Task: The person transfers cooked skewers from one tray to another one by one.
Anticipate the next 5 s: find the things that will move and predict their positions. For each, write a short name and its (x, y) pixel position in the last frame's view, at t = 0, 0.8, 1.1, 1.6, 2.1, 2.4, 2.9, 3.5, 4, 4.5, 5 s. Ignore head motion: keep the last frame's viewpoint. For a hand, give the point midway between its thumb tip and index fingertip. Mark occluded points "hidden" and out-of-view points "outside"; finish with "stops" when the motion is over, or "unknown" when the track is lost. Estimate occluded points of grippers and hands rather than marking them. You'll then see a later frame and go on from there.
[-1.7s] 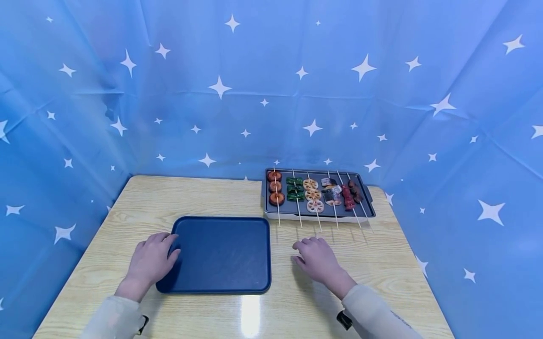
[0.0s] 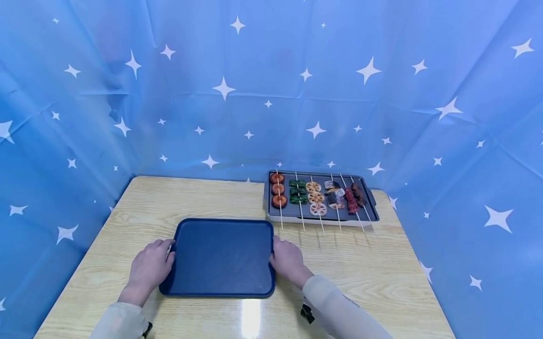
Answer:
dark blue plastic tray: (221, 257) (236, 257) (246, 259) (259, 260) (265, 260) (265, 259) (269, 259) stops
left hand: (180, 248) (187, 248) (195, 248) (210, 248) (223, 250) (223, 251) (227, 250) stops
right hand: (280, 250) (296, 253) (304, 251) (317, 252) (322, 250) (323, 251) (326, 250) (327, 251) (327, 254) (350, 229) (383, 222)

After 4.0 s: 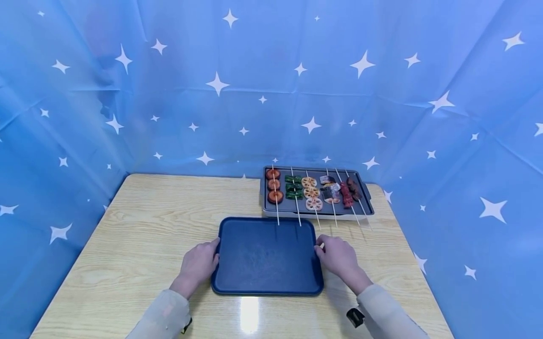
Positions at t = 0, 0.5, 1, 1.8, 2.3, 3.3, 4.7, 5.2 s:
brown meat skewer: (353, 190) (353, 190) (353, 190) (354, 189) (354, 189) (357, 190) (345, 187) (330, 193)
right hand: (323, 248) (345, 224) (378, 216) (377, 221) (375, 222) (373, 227) (357, 227) (348, 237)

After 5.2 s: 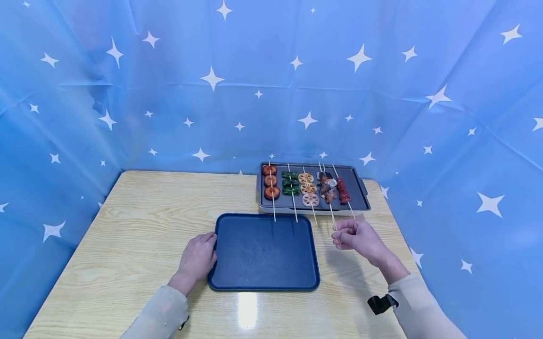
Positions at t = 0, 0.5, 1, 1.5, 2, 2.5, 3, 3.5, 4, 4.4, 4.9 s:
brown meat skewer: (327, 189) (314, 210) (312, 230) (311, 239) (309, 238) stops
right hand: (344, 233) (338, 256) (338, 277) (338, 286) (330, 283) (322, 284) (320, 285) (320, 285) (321, 286) (329, 271) (348, 244)

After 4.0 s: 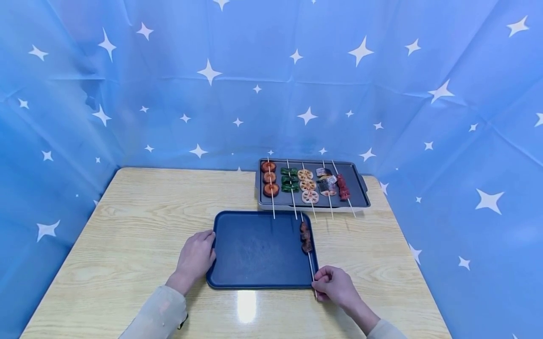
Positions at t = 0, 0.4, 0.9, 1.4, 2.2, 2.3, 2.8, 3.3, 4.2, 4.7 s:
right hand: (321, 284) (329, 269) (348, 241) (357, 224) (360, 215) stops

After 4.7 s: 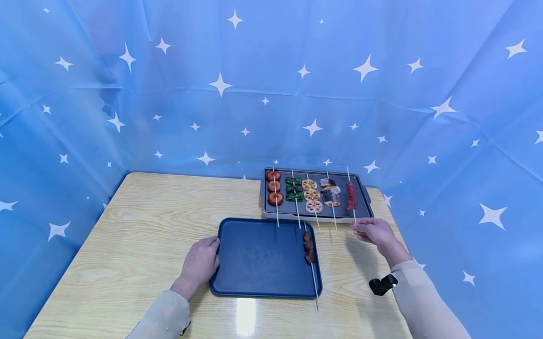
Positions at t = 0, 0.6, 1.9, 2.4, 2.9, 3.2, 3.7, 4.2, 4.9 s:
red meat skewer: (351, 196) (344, 197) (308, 238) (305, 249) (303, 261) (303, 260) (304, 256) (302, 258) (300, 259)
right hand: (360, 224) (351, 229) (332, 275) (331, 289) (326, 301) (322, 300) (318, 295) (313, 295) (312, 296)

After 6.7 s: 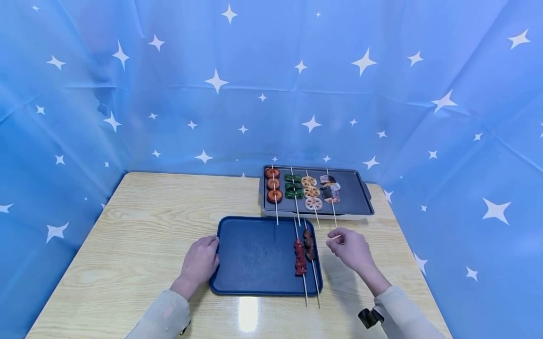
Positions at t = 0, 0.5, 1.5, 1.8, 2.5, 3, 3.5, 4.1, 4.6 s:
right hand: (335, 241) (345, 220) stops

